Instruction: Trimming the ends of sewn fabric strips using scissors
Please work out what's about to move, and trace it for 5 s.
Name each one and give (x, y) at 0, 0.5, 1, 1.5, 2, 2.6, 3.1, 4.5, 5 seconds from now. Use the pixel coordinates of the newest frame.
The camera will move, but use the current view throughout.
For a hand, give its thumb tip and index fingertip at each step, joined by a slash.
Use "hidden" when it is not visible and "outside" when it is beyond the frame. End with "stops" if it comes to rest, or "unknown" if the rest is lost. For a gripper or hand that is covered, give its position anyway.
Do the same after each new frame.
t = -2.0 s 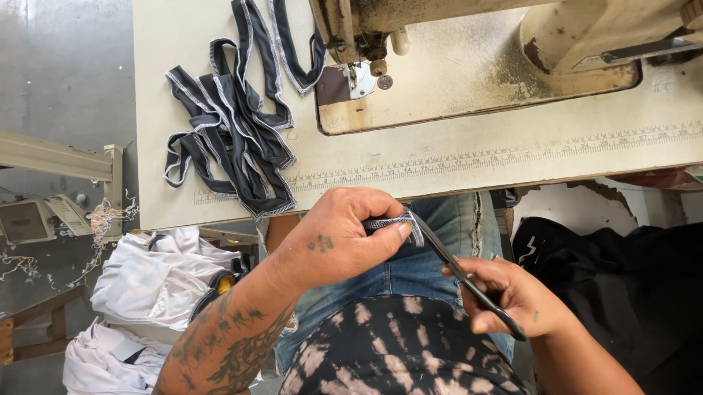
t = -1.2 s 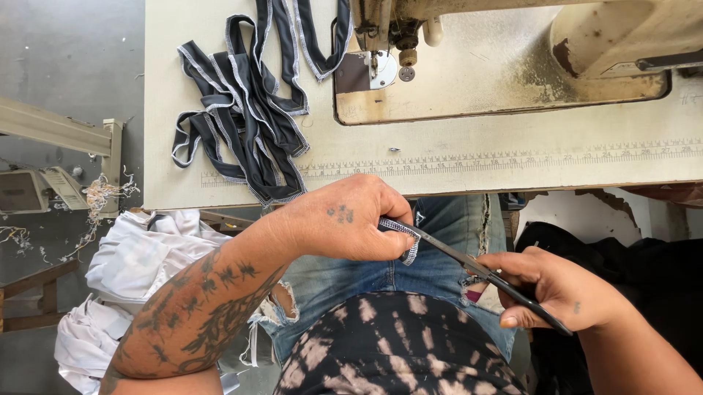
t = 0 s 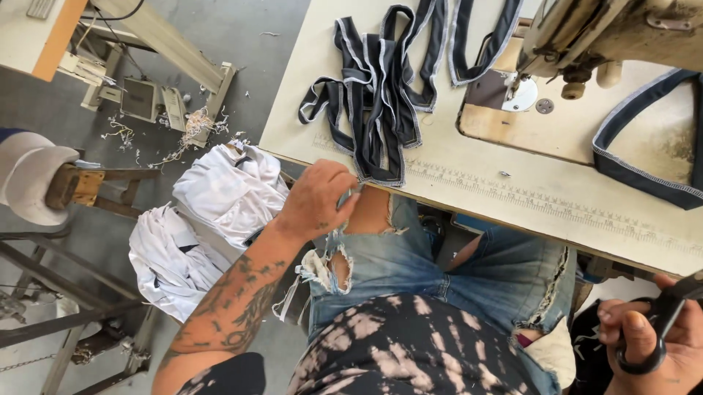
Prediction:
large black scissors: (672, 298) (624, 286) (561, 247) (590, 246) (619, 247) (597, 250) (596, 248) (537, 322) (564, 328)
dark fabric loop with white stitching: (376, 154) (299, 108) (372, 110) (364, 82) (514, 269) (516, 270) (515, 272) (490, 249) (481, 254)
left hand: (361, 196)/(360, 188) (292, 100)/(267, 127) (375, 89)/(383, 94) (419, 181)/(438, 193) (554, 304)/(552, 247) (512, 191)/(499, 169) (548, 286)/(530, 283) (505, 255)/(484, 259) (489, 259)/(475, 264)
right hand: (637, 308)/(658, 282) (581, 307)/(604, 268) (540, 285)/(566, 235) (555, 298)/(579, 234) (543, 295)/(590, 238) (538, 290)/(584, 245) (542, 293)/(584, 247) (559, 390)/(514, 321) (587, 388)/(538, 312)

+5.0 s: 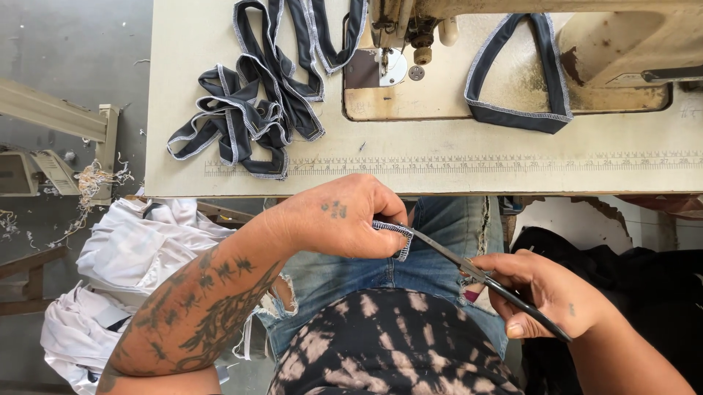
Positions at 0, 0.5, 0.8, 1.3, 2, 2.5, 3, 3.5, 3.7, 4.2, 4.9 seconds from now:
large black scissors: (483, 279) (483, 272) (544, 247) (589, 233) (551, 215) (536, 214) (585, 193) (485, 200) (494, 188) (477, 271) (463, 272)
dark fabric loop with white stitching: (398, 234) (400, 227) (427, 171) (541, 72) (525, 83) stops
dark fabric loop with white stitching: (202, 132) (202, 132) (202, 132) (202, 132) (235, 136) (229, 102) (372, 154) (450, 246) (441, 240) (417, 226) (409, 223)
left hand: (396, 242)/(386, 251) (402, 236)/(394, 243) (466, 112)/(441, 128) (529, 107)/(540, 72) (218, 127)/(218, 132) (233, 101)/(231, 110) (365, 199)/(373, 170) (456, 251)/(450, 228) (466, 257)/(434, 251) (427, 231)/(422, 229) (425, 223)/(419, 225)
right hand: (511, 329)/(462, 270) (501, 321)/(460, 268) (552, 303)/(522, 248) (581, 283)/(565, 235) (540, 262)/(533, 220) (525, 260)/(520, 222) (495, 263)/(544, 186) (457, 271)/(471, 199) (457, 259)/(478, 195) (497, 337)/(461, 265) (474, 333)/(448, 272)

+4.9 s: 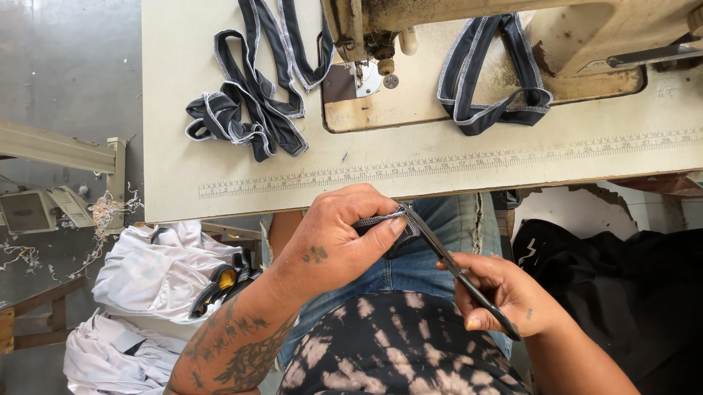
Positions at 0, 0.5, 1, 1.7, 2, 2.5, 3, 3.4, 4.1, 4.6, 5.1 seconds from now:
large black scissors: (453, 267) (467, 284) (461, 276) (583, 236) (553, 224) (520, 219) (514, 201) (457, 191) (452, 279) (447, 274) (465, 288)
dark fabric loop with white stitching: (389, 223) (384, 244) (380, 240) (520, 117) (504, 106) stops
dark fabric loop with white stitching: hidden hidden hidden (216, 120) (216, 120) (224, 116) (334, 258) (403, 244) (388, 231) (386, 235) (381, 254)
left hand: (401, 221)/(397, 224) (384, 248)/(382, 258) (380, 246)/(377, 259) (539, 30)/(532, 6) (374, 181)/(372, 169) (216, 95)/(208, 100) (327, 279)/(342, 271) (413, 251)/(413, 215) (392, 233)/(386, 243) (389, 236)/(382, 247) (379, 260)/(371, 273)
right hand: (467, 326)/(439, 268) (500, 337)/(447, 283) (487, 327)/(450, 276) (581, 290)/(560, 243) (550, 271)/(535, 232) (519, 269)/(507, 228) (483, 269)/(491, 206) (429, 254)/(441, 199) (474, 335)/(437, 274) (463, 332)/(433, 277) (500, 338)/(448, 288)

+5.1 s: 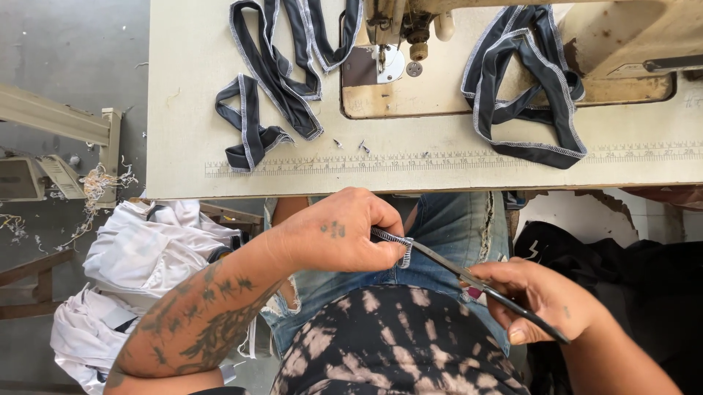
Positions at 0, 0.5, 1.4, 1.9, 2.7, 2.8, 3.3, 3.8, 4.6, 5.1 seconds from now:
large black scissors: (477, 283) (497, 264) (553, 221) (521, 230) (457, 203) (459, 202) (460, 207) (468, 276) (453, 275) (448, 277)
dark fabric loop with white stitching: (398, 244) (409, 234) (537, 92) stops
dark fabric loop with white stitching: (248, 125) (248, 125) (248, 125) (227, 143) (418, 250) (420, 248) (421, 242) (403, 226) (402, 228) (396, 238)
left hand: (395, 249)/(385, 262) (414, 221)/(404, 233) (331, 172)/(331, 153) (219, 174)/(216, 169) (389, 247)/(428, 243) (401, 256)/(436, 234) (433, 261)/(442, 237) (411, 230)/(408, 234) (410, 233)/(408, 230) (404, 240)/(403, 242)
right hand: (513, 335)/(458, 282) (526, 320)/(483, 267) (551, 272)/(535, 229) (518, 288)/(505, 233) (435, 268)/(445, 208) (436, 265)/(448, 207) (438, 262)/(452, 204) (481, 334)/(447, 269) (472, 339)/(436, 275) (474, 343)/(434, 287)

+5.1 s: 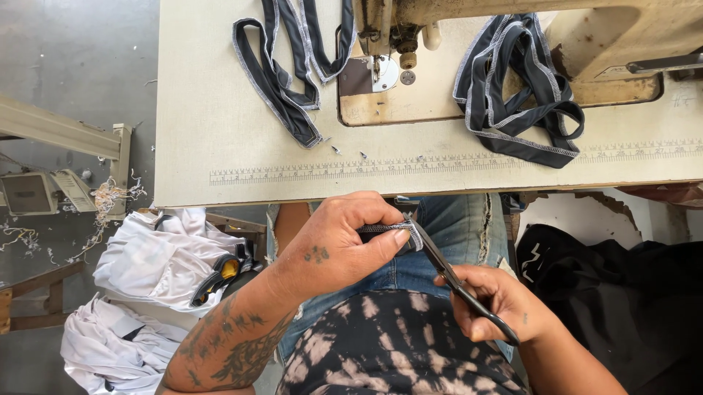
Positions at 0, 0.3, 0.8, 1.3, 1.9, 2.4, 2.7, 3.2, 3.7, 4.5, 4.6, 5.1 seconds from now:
large black scissors: (448, 273) (472, 291) (474, 281) (573, 242) (516, 222) (442, 156) (399, 217) (451, 184) (456, 261) (463, 273) (472, 276) (499, 253)
dark fabric loop with white stitching: (395, 233) (392, 249) (393, 246) (536, 100) hidden hidden hidden hidden hidden hidden hidden hidden
dark fabric loop with white stitching: (274, 88) (274, 88) (274, 88) (274, 88) (266, 79) (254, 230) (317, 270) (397, 226) (388, 215) (385, 232) (386, 235) (402, 218)
left hand: (403, 234)/(402, 236) (393, 254)/(389, 263) (397, 252)/(394, 260) (531, 46)/(517, 58) (313, 131)/(320, 120) (254, 240)/(252, 241) (317, 252)/(313, 258) (409, 231)/(410, 219) (396, 216)/(394, 227) (386, 236)/(383, 246) (386, 241)/(384, 253) (408, 204)/(403, 214)
right hand: (475, 337)/(436, 284) (509, 344)/(455, 285) (515, 329)/(461, 291) (593, 306)/(552, 248) (521, 271)/(499, 231) (432, 200)/(445, 151) (415, 252)/(392, 204) (422, 245)/(435, 185) (480, 317)/(447, 251) (502, 326)/(446, 276) (507, 325)/(450, 273) (518, 304)/(479, 251)

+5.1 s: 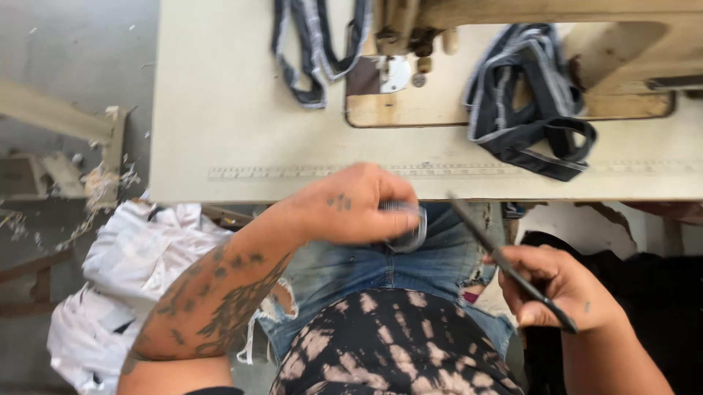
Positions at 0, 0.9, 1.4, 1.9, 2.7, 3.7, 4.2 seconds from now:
large black scissors: (503, 263) (559, 224) (488, 187) (468, 203) (459, 271) (479, 280) (506, 262)
dark fabric loop with white stitching: (406, 226) (505, 103) stops
dark fabric loop with white stitching: (299, 55) (285, 34) (294, 205) (426, 232) (409, 224) (394, 236) (408, 212)
left hand: (413, 212)/(407, 222) (334, 83)/(351, 80) (395, 218)/(386, 221) (433, 243)/(432, 241) (414, 224)/(418, 224) (392, 242)/(391, 253) (421, 196)/(416, 206)
right hand: (522, 317)/(482, 260) (552, 275)/(538, 229) (453, 254)/(473, 193) (442, 260)/(456, 201) (478, 333)/(443, 267) (510, 338)/(455, 272) (525, 314)/(484, 261)

